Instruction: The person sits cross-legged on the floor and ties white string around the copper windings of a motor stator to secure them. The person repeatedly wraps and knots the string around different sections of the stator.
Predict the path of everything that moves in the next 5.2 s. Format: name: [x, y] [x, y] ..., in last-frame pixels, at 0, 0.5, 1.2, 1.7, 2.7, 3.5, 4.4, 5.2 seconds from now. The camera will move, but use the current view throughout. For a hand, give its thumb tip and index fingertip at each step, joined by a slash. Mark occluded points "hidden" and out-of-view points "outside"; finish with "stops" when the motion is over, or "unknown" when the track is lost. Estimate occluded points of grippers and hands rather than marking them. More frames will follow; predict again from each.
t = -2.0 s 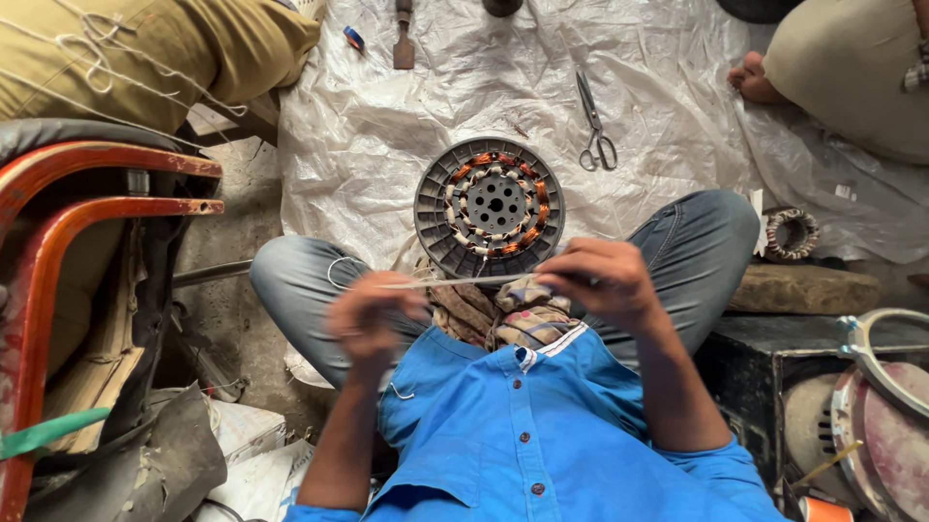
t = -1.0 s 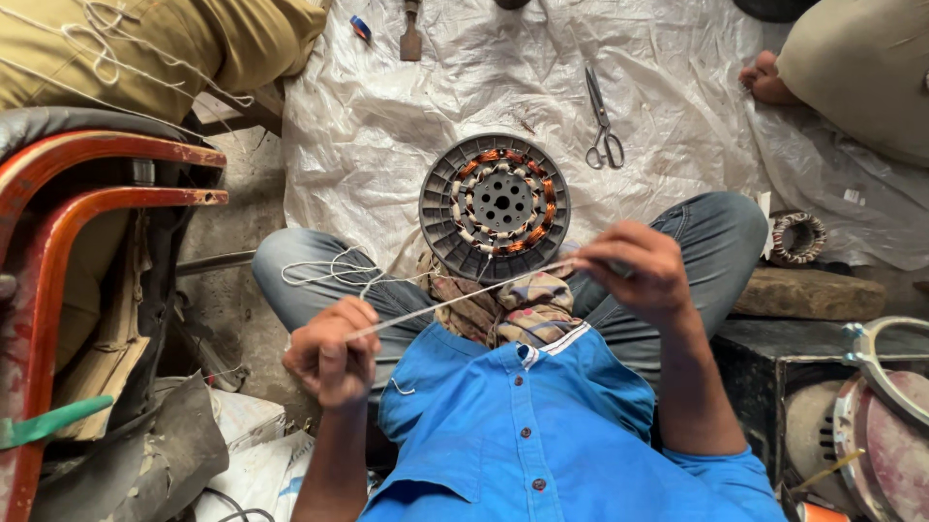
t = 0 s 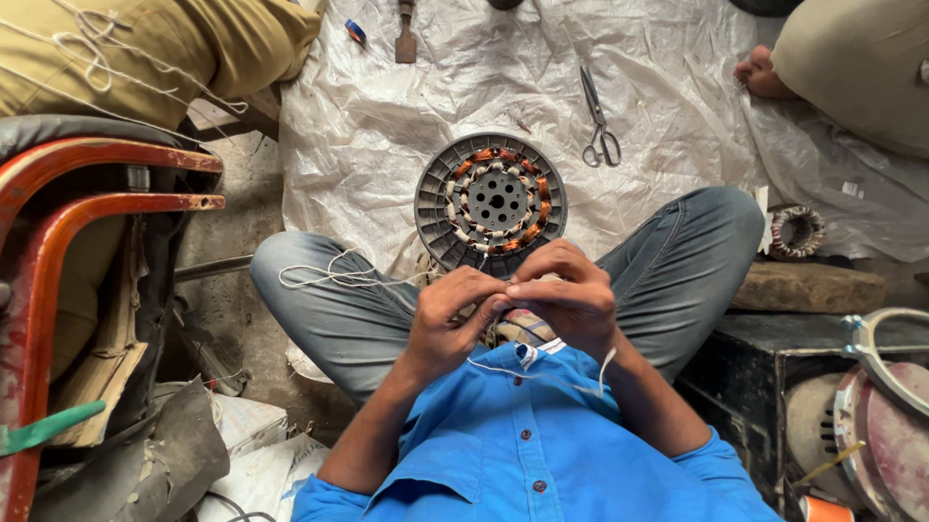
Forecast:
white string: [501, 341] [501, 295] [503, 243] [501, 254] [498, 256] [491, 258] [486, 295] [469, 282]
left hand: [508, 298]/[508, 283] [491, 289]/[486, 285] [483, 261]/[472, 253] [483, 262]/[473, 257] [480, 261]/[470, 256] [484, 271]/[483, 263] [481, 282]/[476, 275] [493, 337]/[506, 322]
right hand: [510, 303]/[511, 286] [518, 289]/[519, 275] [514, 237]/[519, 230] [507, 236]/[513, 229] [507, 233]/[511, 226] [499, 243]/[501, 235] [503, 376]/[483, 381] [524, 317]/[519, 308]

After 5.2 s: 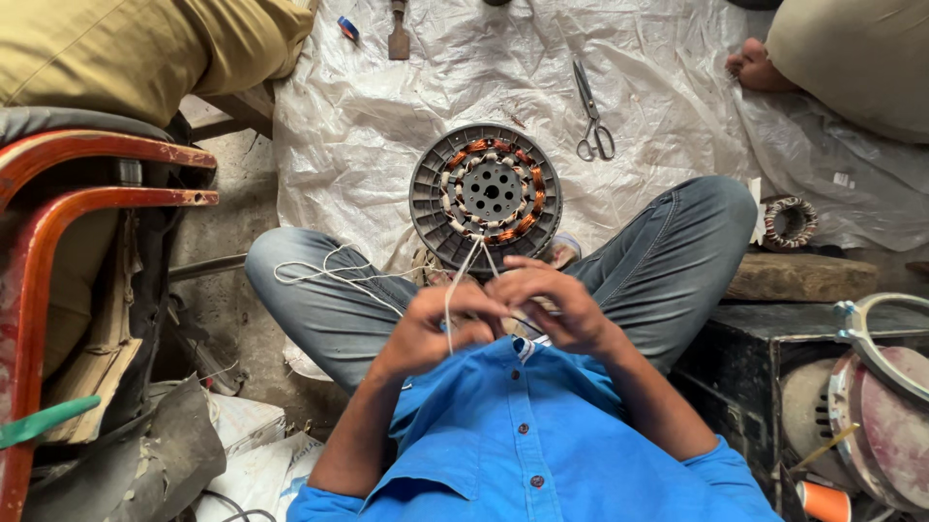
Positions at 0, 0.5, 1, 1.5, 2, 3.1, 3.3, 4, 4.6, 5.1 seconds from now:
white string: [464, 273] [511, 248] [497, 274] [491, 297] [492, 305] [497, 321] [490, 322] [496, 308] [508, 316] [481, 313]
left hand: [489, 326]/[502, 311] [469, 264]/[485, 260] [479, 270]/[485, 260] [506, 323]/[511, 311] [489, 316]/[493, 321] [491, 298]/[506, 282] [499, 305]/[512, 311] [489, 292]/[490, 264] [521, 407]/[524, 396] [471, 374]/[481, 352]
right hand: [519, 307]/[515, 298] [726, 221]/[758, 212] [523, 333]/[524, 330] [522, 299]/[525, 297] [505, 315]/[498, 300] [531, 403]/[521, 394] [529, 383]/[534, 378] [518, 362]/[514, 360] [524, 276]/[515, 288] [483, 347]/[474, 339]

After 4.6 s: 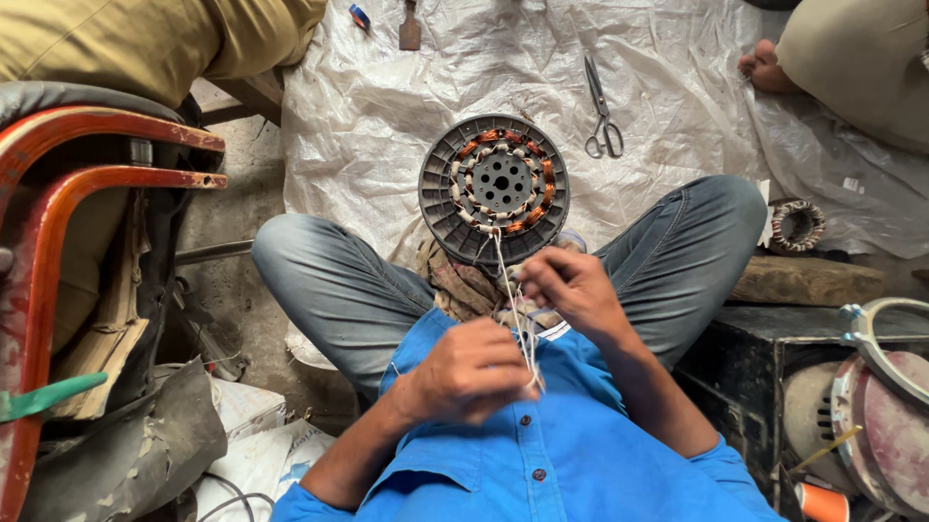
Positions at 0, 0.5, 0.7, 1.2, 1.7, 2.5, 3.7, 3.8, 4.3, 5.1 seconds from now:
white string: [514, 312] [488, 307] [482, 321] [496, 329] [496, 329] [496, 335] [501, 333] [506, 335] [527, 326] [521, 345]
left hand: [525, 402]/[528, 391] [477, 366]/[488, 346] [468, 292]/[476, 293] [491, 331]/[481, 330] [474, 249]/[475, 230] [484, 245]/[489, 224] [486, 251]/[495, 229] [494, 268]/[502, 250] [486, 311]/[486, 291] [432, 307]/[423, 299]
right hand: [531, 273]/[521, 285] [488, 342]/[479, 334] [493, 408]/[482, 405] [518, 271]/[504, 271] [497, 280]/[489, 273] [491, 294]/[479, 290] [502, 308]/[491, 302] [515, 311]/[505, 305] [637, 281]/[618, 281] [529, 295]/[544, 284]

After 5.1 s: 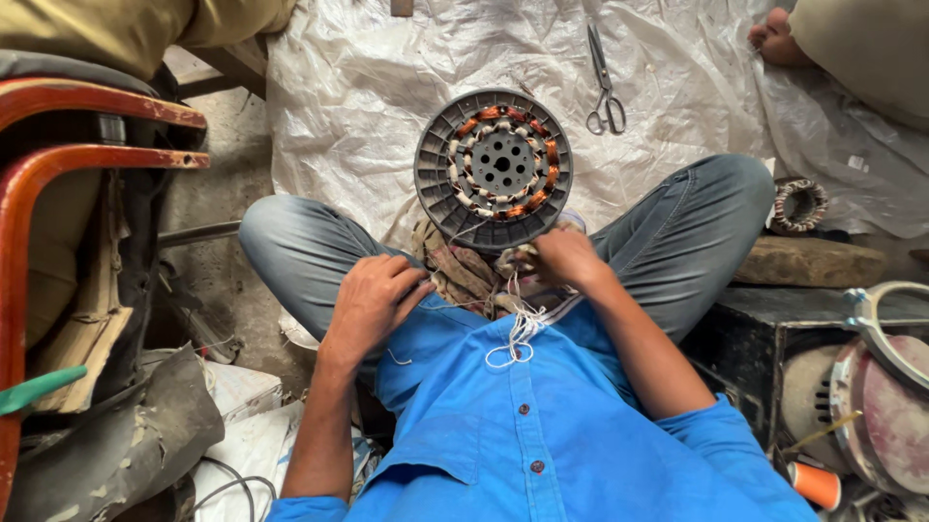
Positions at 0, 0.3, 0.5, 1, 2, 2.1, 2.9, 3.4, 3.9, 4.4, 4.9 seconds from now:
white string: [520, 326] [521, 322] [517, 322] [521, 320] [519, 303] [519, 304] [519, 307] [519, 307] [522, 311] [522, 315] [486, 282]
left hand: [430, 291]/[420, 282] [451, 284]/[442, 274] [485, 296]/[486, 277] [486, 270]/[490, 253] [486, 232]/[472, 218] [485, 228]/[473, 217] [480, 226]/[473, 217] [485, 230]/[478, 222] [476, 229]/[486, 213] [512, 270]/[517, 258] [518, 296]/[524, 273]
right hand: [528, 276]/[543, 264] [530, 250]/[535, 247] [550, 299]/[538, 288] [534, 262]/[533, 245] [534, 205]/[535, 201] [533, 204]/[535, 202] [519, 188]/[524, 183] [518, 187]/[527, 185] [510, 193]/[518, 186] [518, 207]/[527, 184] [486, 354]/[475, 349]

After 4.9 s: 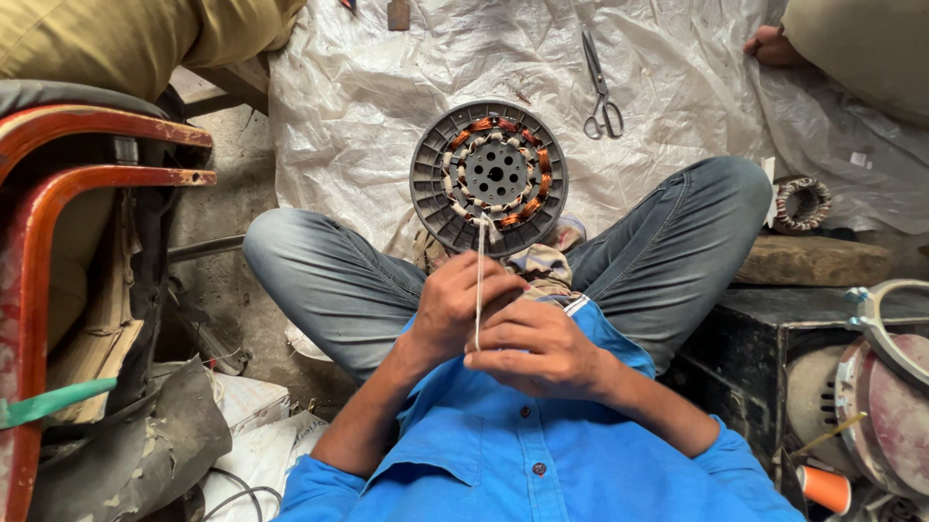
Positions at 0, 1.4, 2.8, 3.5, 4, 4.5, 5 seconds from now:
white string: [479, 290] [483, 304] [462, 258] [497, 276] [443, 288] [459, 274] [495, 296]
left hand: [512, 303]/[516, 280] [468, 229]/[473, 197] [413, 367]/[449, 314] [426, 390]/[469, 341] [365, 490]/[431, 420] [374, 424]/[423, 366] [514, 352]/[523, 339]
right hand: [480, 361]/[468, 356] [484, 256]/[491, 251] [610, 297]/[616, 288] [566, 426]/[563, 418] [491, 278]/[507, 268] [528, 373]/[503, 368] [597, 438]/[566, 397]

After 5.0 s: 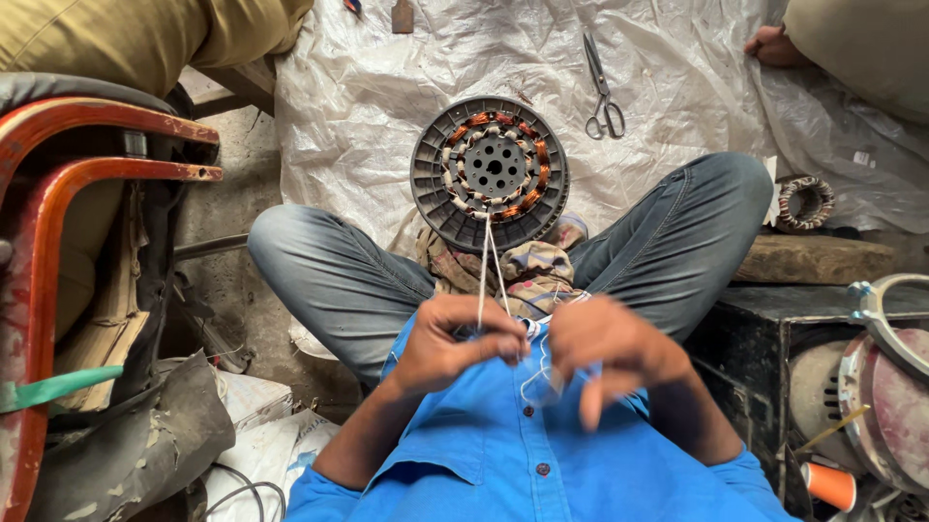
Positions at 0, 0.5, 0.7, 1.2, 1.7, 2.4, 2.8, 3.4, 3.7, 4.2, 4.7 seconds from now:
white string: [493, 287] [509, 285] [522, 307] [516, 307] [518, 309] [513, 302] [512, 318] [517, 312] [504, 312] [504, 316] [495, 315]
left hand: [513, 342]/[522, 330] [509, 353]/[524, 316] [508, 309]/[524, 281] [535, 382]/[549, 378] [505, 295]/[519, 273] [517, 309]/[525, 297] [512, 280]/[514, 249] [547, 409]/[555, 390] [444, 261]/[469, 245] [487, 225]/[491, 210] [473, 229]/[478, 204]
right hand: [594, 426]/[564, 387] [535, 325]/[533, 323] [578, 449]/[578, 441] [535, 268]/[538, 275] [574, 412]/[574, 408] [506, 271]/[498, 271] [551, 415]/[549, 413] [507, 261]/[490, 260] [498, 267]/[487, 270] [492, 279]/[482, 279] [486, 286]/[470, 284]

